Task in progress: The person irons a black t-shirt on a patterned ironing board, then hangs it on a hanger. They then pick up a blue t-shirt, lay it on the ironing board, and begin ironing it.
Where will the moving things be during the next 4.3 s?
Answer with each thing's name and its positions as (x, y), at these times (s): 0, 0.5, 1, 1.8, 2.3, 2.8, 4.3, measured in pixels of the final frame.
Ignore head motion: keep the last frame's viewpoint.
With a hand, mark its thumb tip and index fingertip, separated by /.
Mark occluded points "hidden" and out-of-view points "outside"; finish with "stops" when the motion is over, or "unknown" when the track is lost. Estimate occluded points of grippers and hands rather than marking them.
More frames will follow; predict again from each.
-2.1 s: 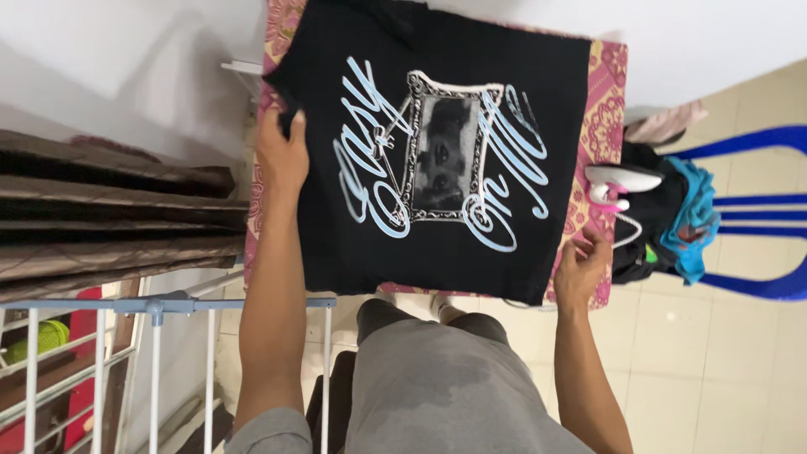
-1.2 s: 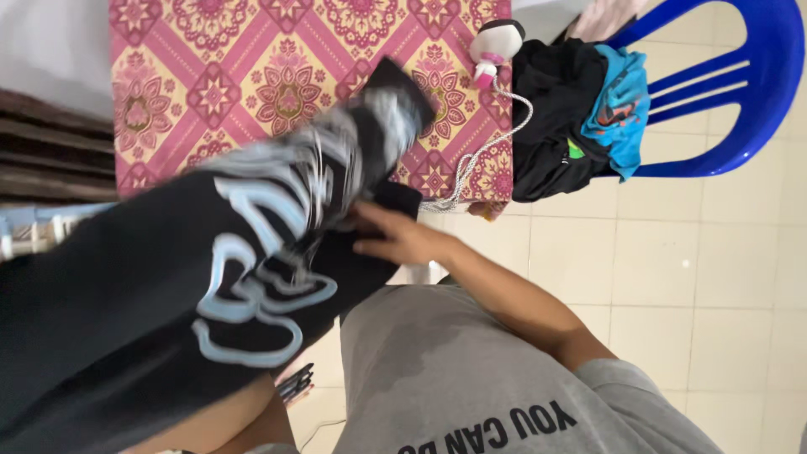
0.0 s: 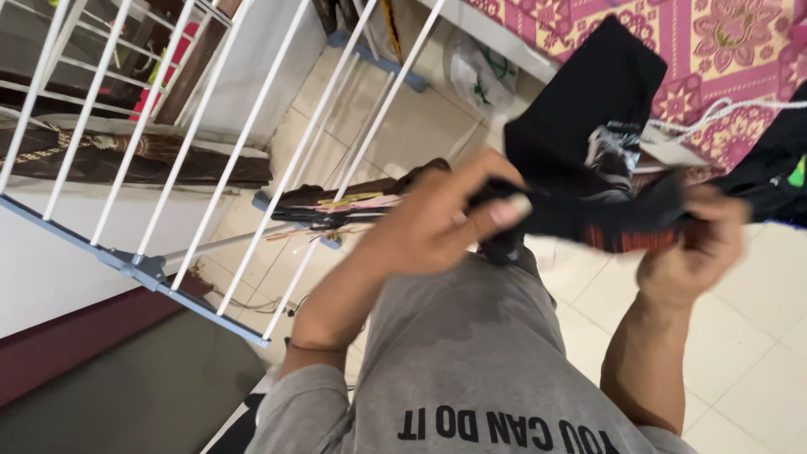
black printed t-shirt: (590, 158) (626, 230) (593, 230) (410, 226) (391, 236) (396, 237) (591, 166)
black plastic hanger: hidden hidden hidden hidden (367, 177) (380, 187) (713, 248)
left hand: (514, 212)/(513, 193) (558, 189)/(547, 168) (536, 219)/(521, 215) (460, 241)/(457, 239) (457, 257)/(452, 251) (455, 261)/(450, 254) (591, 171)/(595, 164)
right hand: (663, 220)/(681, 212) (795, 251)/outside (666, 216)/(687, 182) (426, 200)/(418, 190) (412, 210)/(416, 192) (422, 202)/(424, 192) (716, 262)/(766, 237)

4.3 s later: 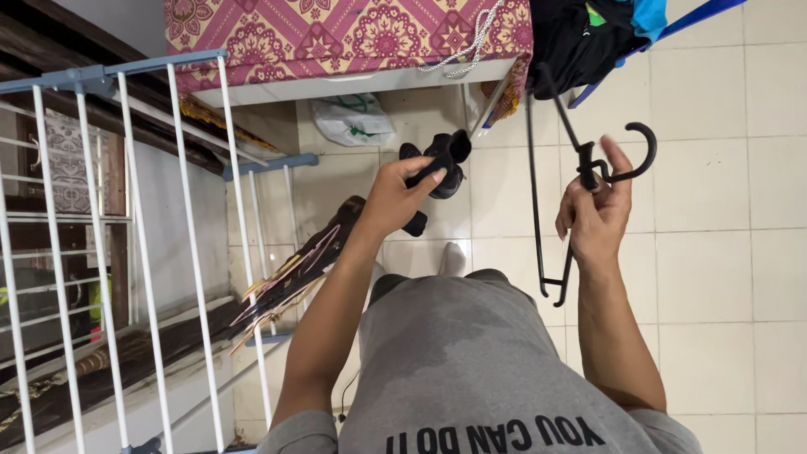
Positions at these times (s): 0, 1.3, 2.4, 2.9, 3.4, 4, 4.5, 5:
black printed t-shirt: (440, 170) (416, 178) (406, 190) (404, 182) (370, 161) (394, 163) (394, 176) (398, 165)
black plastic hanger: (567, 177) (577, 117) (464, 144) (444, 123) (420, 99) (437, 83) (443, 113) (423, 124)
left hand: (441, 175)/(444, 166) (409, 158)/(420, 150) (366, 166)/(372, 148) (312, 164)/(306, 152) (281, 154)/(272, 139) (286, 147)/(282, 130) (314, 148)/(308, 128) (364, 156)/(359, 136)
right hand: (577, 186)/(595, 147) (611, 127)/(573, 126) (486, 141)/(490, 146) (456, 115)/(478, 106) (425, 94)/(456, 79) (471, 74)/(490, 79) (457, 107)/(482, 98) (414, 133)/(446, 119)

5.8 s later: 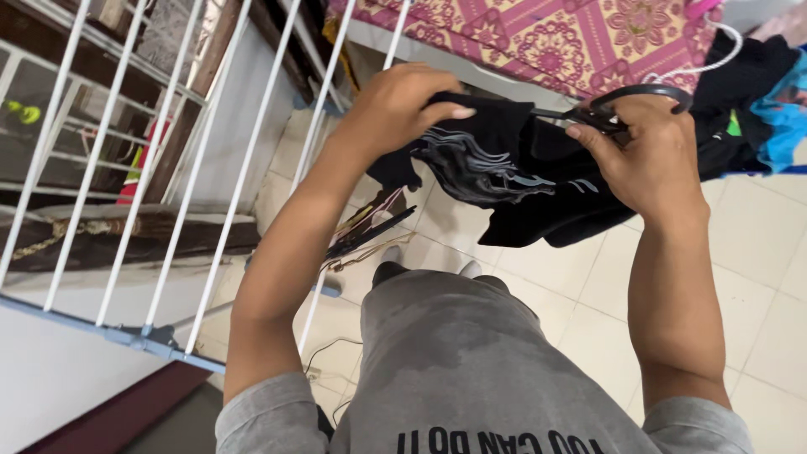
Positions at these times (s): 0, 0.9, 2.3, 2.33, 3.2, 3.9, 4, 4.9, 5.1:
black printed t-shirt: (514, 170) (502, 143) (456, 152) (452, 151) (408, 212) stops
black plastic hanger: (583, 119) (539, 70) (427, 147) (422, 147) (377, 204) stops
left hand: (467, 117)/(455, 91) (482, 77)/(470, 62) (339, 155)/(342, 139) (342, 159)/(346, 142) (347, 213)/(359, 193) (349, 203)/(356, 196) (347, 202)/(356, 192) (362, 218)/(359, 188) (360, 223)/(359, 185)
right hand: (574, 130)/(600, 123) (600, 123)/(609, 102) (483, 164)/(476, 152) (477, 166)/(470, 154) (423, 212)/(416, 204) (415, 220)/(413, 209) (414, 219)/(412, 209) (423, 220)/(419, 211) (422, 222)/(419, 212)

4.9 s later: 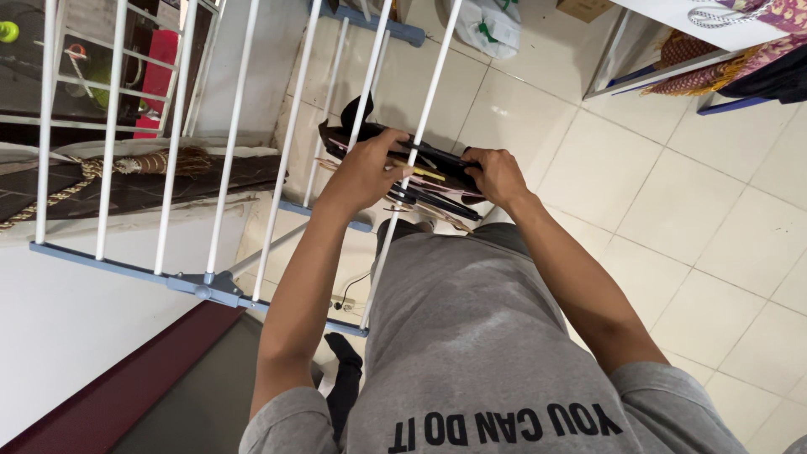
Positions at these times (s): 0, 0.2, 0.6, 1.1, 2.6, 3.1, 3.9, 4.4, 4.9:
black printed t-shirt: (431, 160) (432, 158) (433, 162) (436, 163) (399, 160) stops
left hand: (410, 171)/(406, 135) (408, 176)/(406, 131) (419, 154)/(407, 141) (421, 160)/(402, 147) (602, 229)/(598, 202) (726, 232)/(713, 212) outside outside outside
right hand: (469, 170)/(464, 160) (468, 173)/(465, 161) (468, 173)/(465, 161) (479, 183)/(475, 168) (600, 197)/(603, 179) (747, 220)/(744, 207) outside outside outside

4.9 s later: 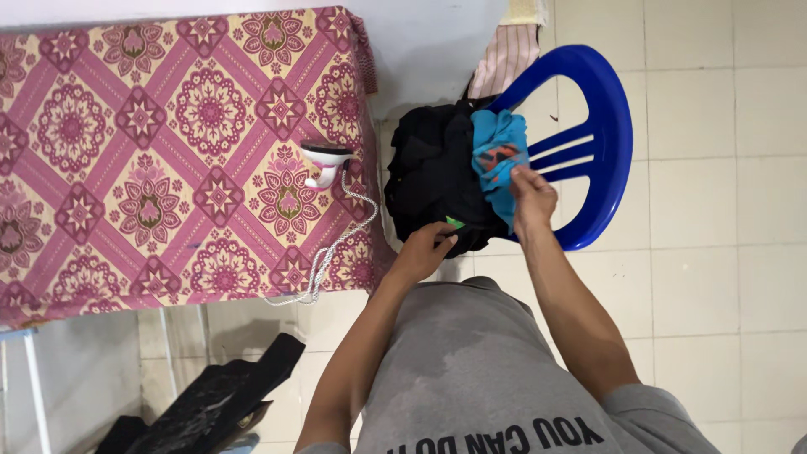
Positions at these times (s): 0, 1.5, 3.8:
blue Rip Curl t-shirt: (501, 158) (491, 300) outside
left hand: (455, 238)/(452, 227) (441, 284)/(423, 236) outside
right hand: (515, 170)/(516, 168) (573, 360)/(566, 375) outside

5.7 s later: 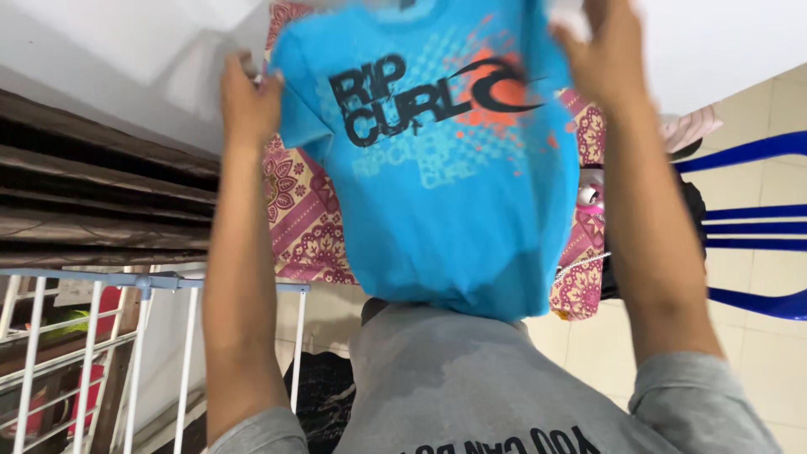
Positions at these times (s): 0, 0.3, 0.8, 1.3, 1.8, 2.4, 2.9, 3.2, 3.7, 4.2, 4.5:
blue Rip Curl t-shirt: (435, 151) (423, 166) (411, 166) (363, 183) (370, 183) (363, 174) (365, 170) (374, 160) (364, 163) (363, 163) (366, 169)
left hand: (278, 75)/(254, 56) (360, 205)/(331, 183) (335, 189)/(322, 188) (341, 191)/(319, 171) (445, 240)/(436, 205) (430, 197)/(429, 183) (458, 149)/(443, 140) (466, 117)/(453, 115) (460, 117)/(450, 112) (459, 113)/(457, 104) (464, 139)/(475, 122)

